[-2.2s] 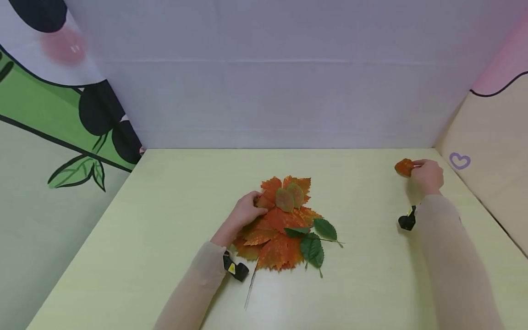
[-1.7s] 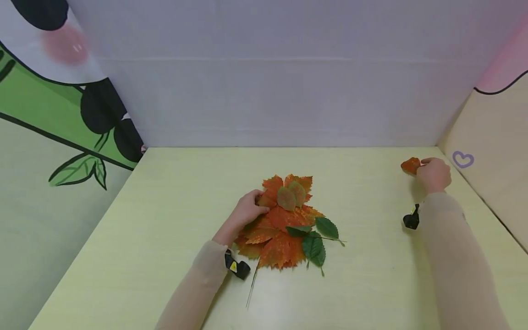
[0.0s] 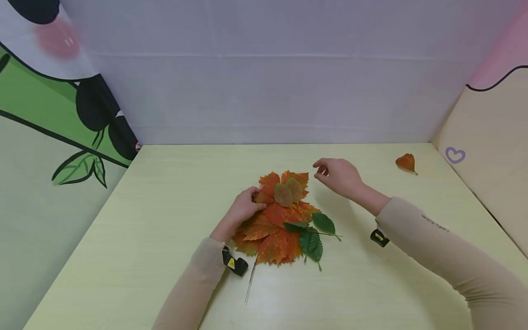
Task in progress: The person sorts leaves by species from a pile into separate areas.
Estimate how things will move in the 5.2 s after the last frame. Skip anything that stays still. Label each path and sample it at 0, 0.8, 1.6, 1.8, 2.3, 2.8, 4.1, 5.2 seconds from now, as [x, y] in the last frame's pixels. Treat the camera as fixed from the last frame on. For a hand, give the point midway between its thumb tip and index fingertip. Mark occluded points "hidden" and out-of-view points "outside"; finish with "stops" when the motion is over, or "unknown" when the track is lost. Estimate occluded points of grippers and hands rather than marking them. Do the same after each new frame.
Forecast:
small orange leaf: [283, 194] [284, 186] [284, 183] [287, 179] [292, 173] [316, 169] [363, 151] [383, 151]

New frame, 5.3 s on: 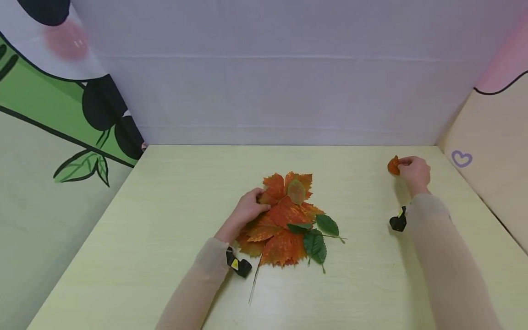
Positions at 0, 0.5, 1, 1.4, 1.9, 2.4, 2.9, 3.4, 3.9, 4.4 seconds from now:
right hand: [390, 164] [396, 164] [401, 165] [385, 161] [348, 161] [321, 171] [297, 186] [284, 199] [286, 198] [293, 194]

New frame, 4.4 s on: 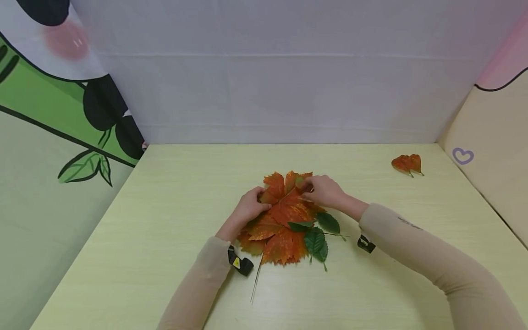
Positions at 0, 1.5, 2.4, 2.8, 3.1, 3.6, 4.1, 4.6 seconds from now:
small orange leaf: [302, 183] [343, 171] [374, 165] [381, 165] [386, 165] [389, 164] [390, 164] [390, 170]
right hand: [294, 193] [340, 173] [370, 165] [378, 165] [383, 165] [388, 165] [391, 169] [363, 178]

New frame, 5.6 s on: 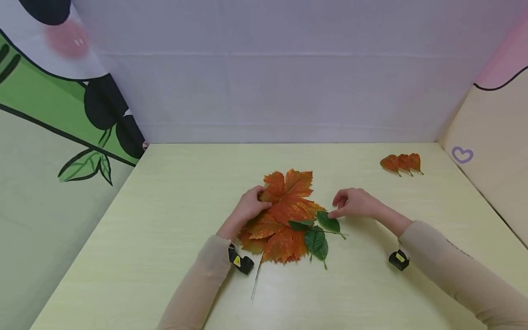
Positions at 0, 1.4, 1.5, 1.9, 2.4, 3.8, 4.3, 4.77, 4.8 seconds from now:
green oval leaf: [328, 222] [335, 213] [337, 212] [347, 205] [369, 195] [417, 187] [421, 187] stops
right hand: [324, 211] [330, 211] [331, 209] [340, 203] [362, 194] [412, 183] unknown

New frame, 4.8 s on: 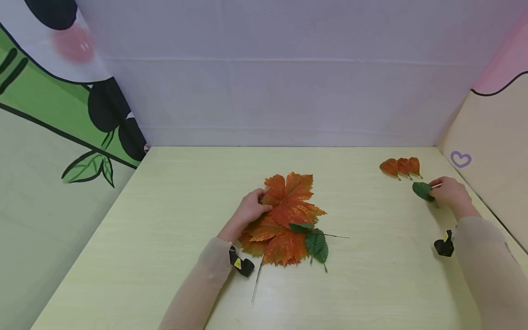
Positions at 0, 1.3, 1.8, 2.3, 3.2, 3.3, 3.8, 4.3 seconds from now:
green oval leaf: [302, 228] [302, 228] [302, 228] [302, 228] [301, 227] [300, 227] [302, 228] [318, 209]
right hand: [421, 189] [356, 187] [332, 199] [309, 214] [298, 226] [299, 225] [300, 223] [316, 206]

